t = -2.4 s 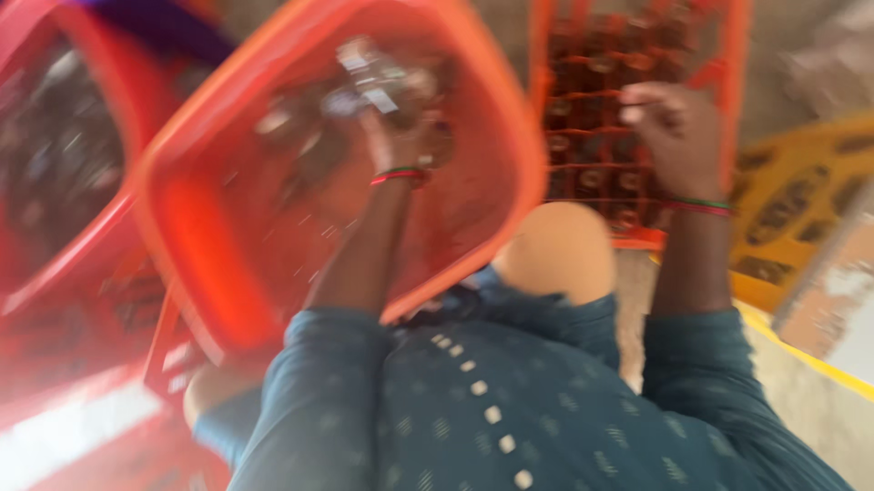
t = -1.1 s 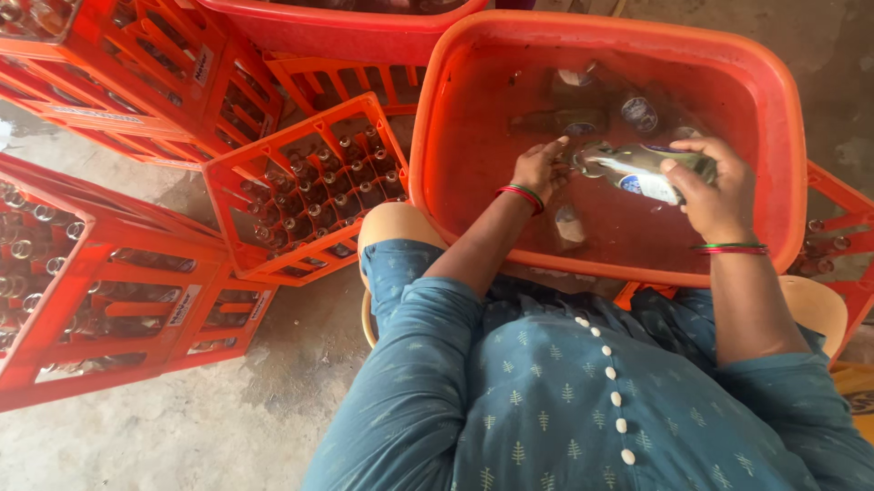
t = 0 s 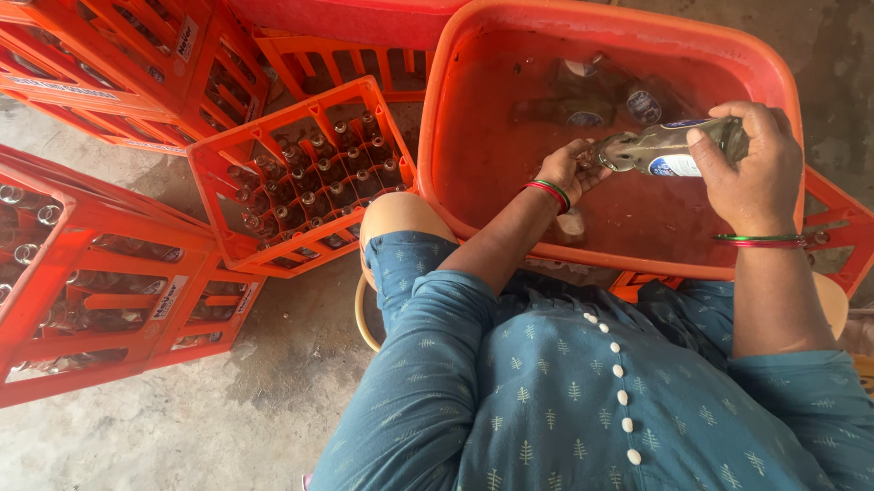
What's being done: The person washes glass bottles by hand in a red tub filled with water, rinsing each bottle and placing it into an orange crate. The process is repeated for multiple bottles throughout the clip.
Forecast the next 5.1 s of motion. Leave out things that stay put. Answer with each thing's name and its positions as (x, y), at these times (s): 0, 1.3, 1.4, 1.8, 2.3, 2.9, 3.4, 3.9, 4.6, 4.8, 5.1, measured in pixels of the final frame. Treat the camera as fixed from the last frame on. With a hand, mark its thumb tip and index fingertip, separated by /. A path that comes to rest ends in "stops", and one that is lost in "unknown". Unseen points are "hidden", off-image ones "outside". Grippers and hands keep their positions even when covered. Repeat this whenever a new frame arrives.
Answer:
clear glass bottle with blue and white label: (669, 149) (675, 145) (675, 144) (677, 145) (638, 172) (622, 170) (617, 172) (625, 169) (618, 168) (624, 175) (637, 172)
left hand: (587, 139)/(597, 144) (593, 141)/(603, 147) (593, 142)/(603, 147) (593, 143)/(604, 147) (610, 123)/(614, 108) (588, 131)/(595, 132) (588, 129)/(598, 129) (592, 124)/(596, 124) (610, 110)/(595, 111) (590, 96)/(602, 114) (592, 97)/(607, 118)
right hand: (698, 140)/(720, 128) (703, 133)/(726, 121) (704, 133)/(726, 120) (707, 133)/(729, 121) (697, 165)/(669, 162) (686, 171)/(658, 178) (685, 178)/(656, 185) (681, 182)/(652, 185) (663, 172)/(623, 181) (671, 175)/(629, 187) (684, 179)/(654, 176)

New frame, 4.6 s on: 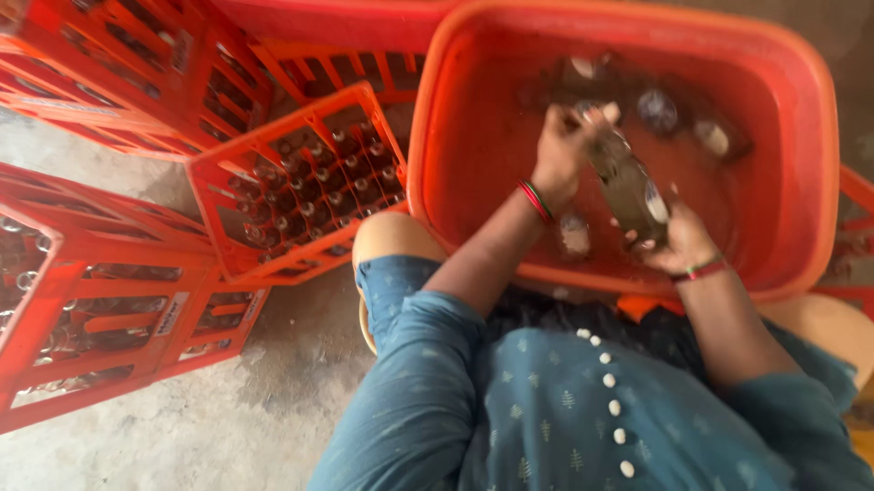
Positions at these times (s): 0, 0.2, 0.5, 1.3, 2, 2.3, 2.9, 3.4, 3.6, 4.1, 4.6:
clear glass bottle with blue and white label: (624, 177) (629, 186) (643, 183) (677, 172) (683, 176) (687, 175) (690, 176) (695, 178) (696, 178) stops
left hand: (614, 119)/(598, 119) (593, 105)/(607, 122) (595, 105)/(612, 125) (617, 114)/(636, 122) (623, 124)/(631, 121) (620, 125)/(631, 122) (624, 124)/(646, 127) (627, 132)/(647, 135) (629, 132)/(645, 138) stops
right hand: (672, 179)/(630, 190) (679, 186)/(635, 198) (692, 192)/(662, 186) (739, 170)/(699, 179) (749, 168)/(707, 179) (752, 167)/(712, 180) (753, 168)/(721, 184) (757, 169)/(734, 190) (758, 169)/(736, 190) (764, 168)/(742, 187) (764, 165)/(744, 181)

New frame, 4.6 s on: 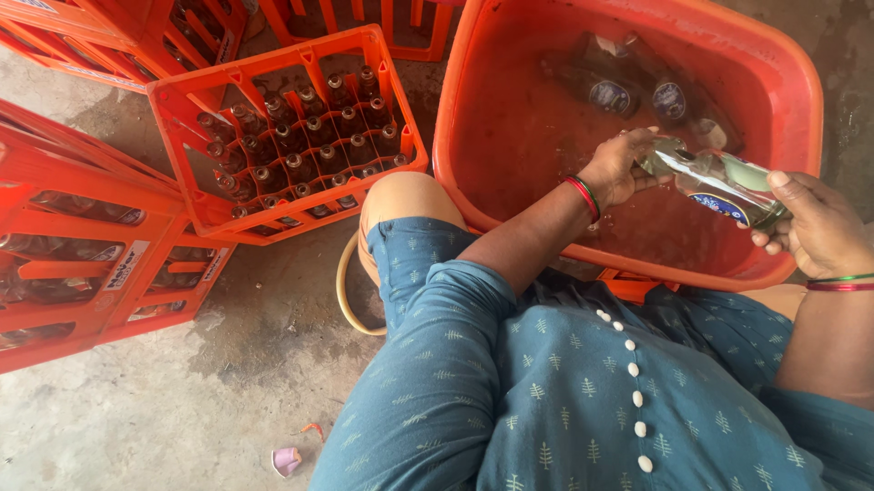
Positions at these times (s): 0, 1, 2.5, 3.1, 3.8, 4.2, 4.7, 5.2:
clear glass bottle with blue and white label: (714, 180) (718, 177) (754, 164) (758, 164) (761, 161) (759, 160) (752, 156) (740, 150)
left hand: (654, 128)/(667, 137) (617, 116)/(655, 143) (671, 131)/(674, 155) (675, 141)/(683, 158) (649, 124)/(681, 164) (660, 130)/(686, 159) (649, 134)/(676, 160) (635, 136)/(666, 159)
right hand: (780, 174)/(752, 188) (786, 172)/(760, 187) (847, 151)/(804, 176) (854, 153)/(814, 181) (847, 148)/(810, 172) (848, 143)/(813, 174) (827, 133)/(812, 146) (796, 126)/(816, 127)

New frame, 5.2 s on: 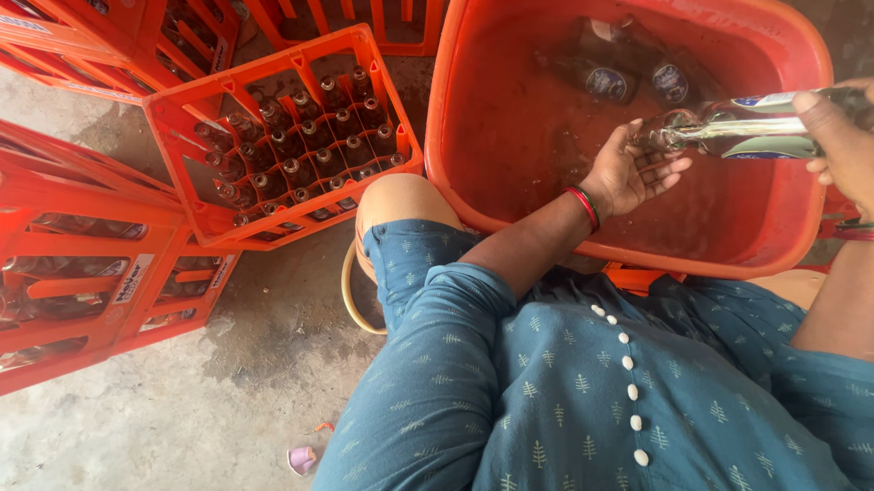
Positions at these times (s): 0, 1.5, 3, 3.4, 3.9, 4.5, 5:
clear glass bottle with blue and white label: (744, 130) (646, 185) (678, 151) (694, 148) (718, 124) (727, 118) (740, 115)
left hand: (634, 121)/(669, 143) (659, 188)/(646, 173) (625, 100)/(631, 112) (608, 102)/(620, 122) (611, 94)/(625, 120) (606, 103)/(639, 126) (608, 108)/(656, 130)
right hand: (801, 102)/(824, 101) (625, 230)/(640, 223) (732, 149)/(708, 152) (757, 138)/(729, 147) (785, 99)/(761, 115) (792, 87)/(801, 97) (799, 75)/(824, 87)

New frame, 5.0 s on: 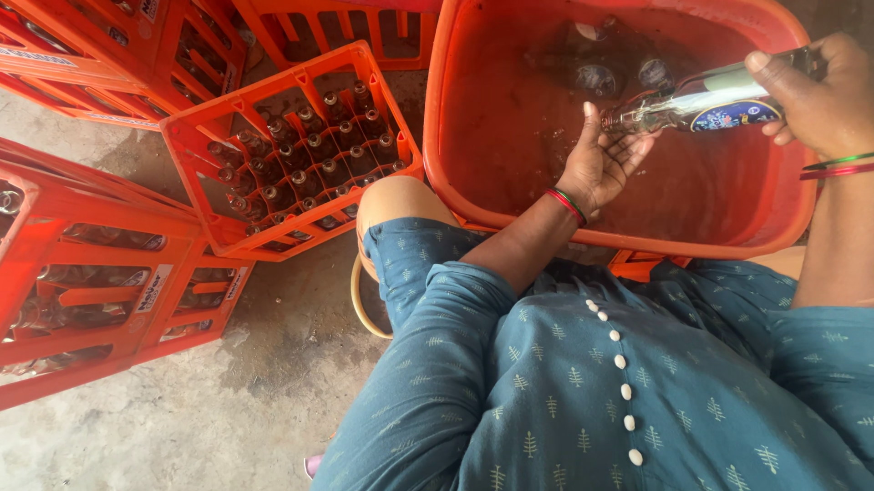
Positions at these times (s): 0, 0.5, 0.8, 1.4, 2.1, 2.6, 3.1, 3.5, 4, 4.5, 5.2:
clear glass bottle with blue and white label: (710, 100) (702, 104) (704, 99) (657, 126) outside (833, 199) (769, 219) (680, 239) (661, 250) hidden hidden
clear glass bottle with light blue and white label: (599, 187) (599, 187) (599, 187) (599, 187) (524, 177) (490, 172) (476, 163) (491, 160) (511, 140) (607, 130) (653, 133)
left hand: (587, 104)/(638, 121) (596, 105)/(627, 108) (601, 105)/(633, 102) (666, 175)/(640, 91) (773, 154)/(809, 56) (524, 140)/(501, 131) (500, 150)/(481, 142) (505, 143)/(493, 132) (528, 125)/(521, 108) (609, 135)/(599, 103) (591, 102)/(581, 78)
right hand: (759, 56)/(789, 66) (776, 65)/(770, 60) (790, 63)/(782, 52) (685, 143)/(660, 134) outside (847, 202)/(867, 199) (764, 222)/(783, 205) (681, 234)/(679, 218) (654, 266)/(647, 260) (809, 206)/(822, 193) (691, 121)/(654, 122)

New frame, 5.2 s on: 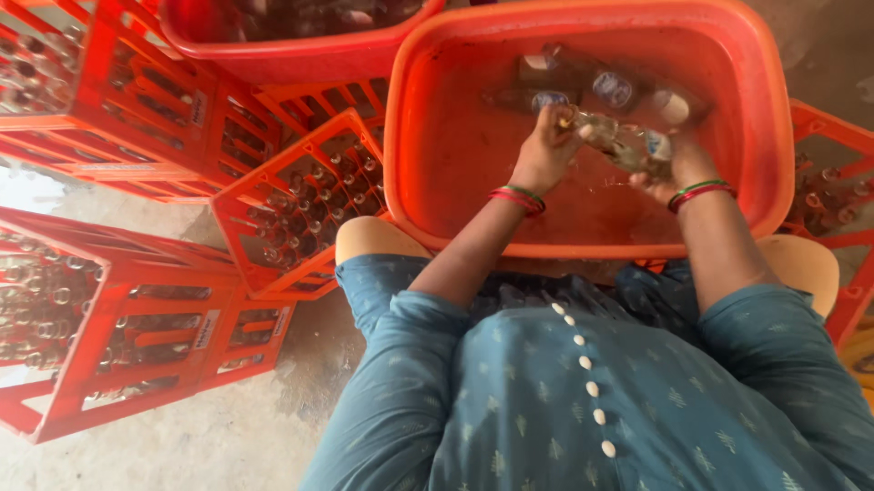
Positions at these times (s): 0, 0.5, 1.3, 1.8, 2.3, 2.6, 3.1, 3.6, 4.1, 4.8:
clear glass bottle with light blue and white label: (621, 142) (634, 155) (640, 144) (640, 138) (639, 118) (647, 119) (633, 125) (619, 134) (605, 139) (623, 129)
left hand: (562, 124)/(548, 105) (553, 141)/(555, 131) (557, 120)/(553, 120) (561, 110)/(560, 113) (547, 102)/(565, 97) (551, 109)/(578, 109) (555, 105)/(564, 117) (546, 107)/(548, 117) (539, 108)/(545, 126) (549, 114)/(562, 123)
right hand: (661, 124)/(628, 129) (672, 137)/(644, 149) (683, 126)/(658, 135) (690, 131)/(669, 131) (723, 125)/(714, 104) (737, 118)/(726, 94) (712, 116)/(696, 117) (682, 124)/(660, 126) (668, 122)/(630, 141) (690, 102)/(663, 121)

